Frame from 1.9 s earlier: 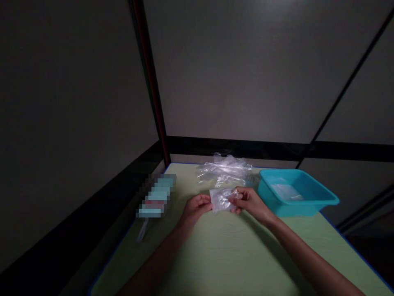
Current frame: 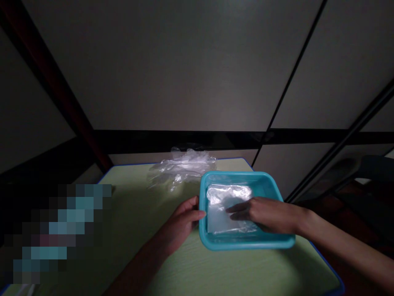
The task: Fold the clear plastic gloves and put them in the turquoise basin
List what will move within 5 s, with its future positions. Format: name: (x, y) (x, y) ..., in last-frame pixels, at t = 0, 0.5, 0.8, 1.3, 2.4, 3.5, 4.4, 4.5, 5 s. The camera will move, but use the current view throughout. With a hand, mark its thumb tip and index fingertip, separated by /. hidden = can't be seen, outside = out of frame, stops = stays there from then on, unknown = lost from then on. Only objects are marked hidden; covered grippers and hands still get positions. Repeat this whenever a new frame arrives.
folded clear plastic glove: (223, 219) (221, 218) (221, 217) (236, 192) stops
turquoise plastic basin: (245, 210) (248, 214) (250, 216) (248, 189) stops
unfolded clear plastic glove: hidden hidden hidden hidden hidden (179, 180) (167, 233) (169, 238) (165, 229)
left hand: (206, 214)/(211, 205) (210, 217)/(211, 211) (212, 217)/(212, 211) (226, 191)/(222, 190) (163, 220)/(160, 220) (157, 212)/(155, 209) (154, 206)/(163, 201) (153, 208)/(164, 202) (144, 201)/(153, 189)
right hand: (255, 219)/(227, 222) (228, 237)/(223, 233) (225, 236)/(218, 237) (251, 187)/(244, 187) (184, 181)/(186, 174) (187, 182)/(184, 180) (191, 202)/(189, 195) (187, 205)/(188, 193) (187, 221)/(189, 219)

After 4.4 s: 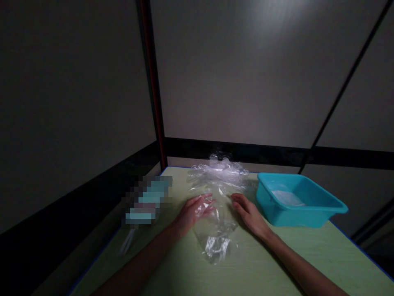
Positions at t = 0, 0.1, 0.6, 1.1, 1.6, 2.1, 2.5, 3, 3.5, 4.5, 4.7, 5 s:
unfolded clear plastic glove: (215, 226) (217, 230) (217, 219) (220, 224) (224, 222) (224, 224) (225, 229) (222, 231) (228, 245) (230, 252) stops
left hand: (208, 197)/(211, 196) (208, 198)/(214, 197) (198, 192)/(202, 186) (196, 197)/(194, 184) (214, 228)/(223, 218) (216, 238)/(224, 222) (227, 266)/(240, 247) outside (222, 240)/(223, 216) (227, 244)/(224, 213) (224, 243)/(220, 212) unknown
right hand: (235, 203)/(232, 197) (232, 204)/(231, 194) (241, 212)/(241, 213) (239, 211)/(240, 188) (229, 226)/(227, 214) (236, 255)/(232, 257) (239, 217)/(226, 211) (231, 231)/(221, 213) (227, 242)/(215, 216) (221, 217)/(215, 203) (221, 220)/(218, 203) (227, 217)/(223, 201)

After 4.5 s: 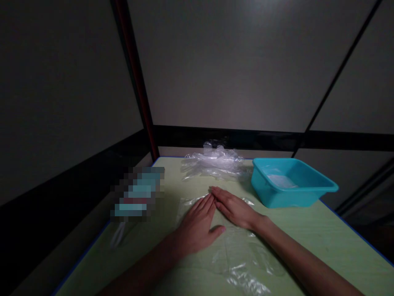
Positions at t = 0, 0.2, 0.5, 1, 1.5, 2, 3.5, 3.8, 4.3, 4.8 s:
unfolded clear plastic glove: (226, 236) (226, 237) (226, 236) (226, 233) (222, 230) (220, 231) (220, 225) stops
right hand: (216, 204)/(210, 191) (217, 207)/(213, 191) (222, 204)/(218, 189) (227, 198)/(222, 183) (219, 201)/(215, 186) (221, 203)/(219, 185) (242, 229)/(236, 200) (227, 250)/(221, 212) unknown

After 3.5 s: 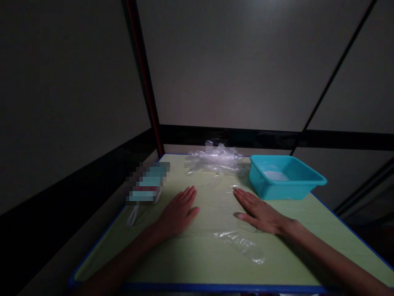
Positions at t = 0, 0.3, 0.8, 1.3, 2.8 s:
right hand: (238, 217)/(233, 192) (224, 232)/(219, 201) unknown

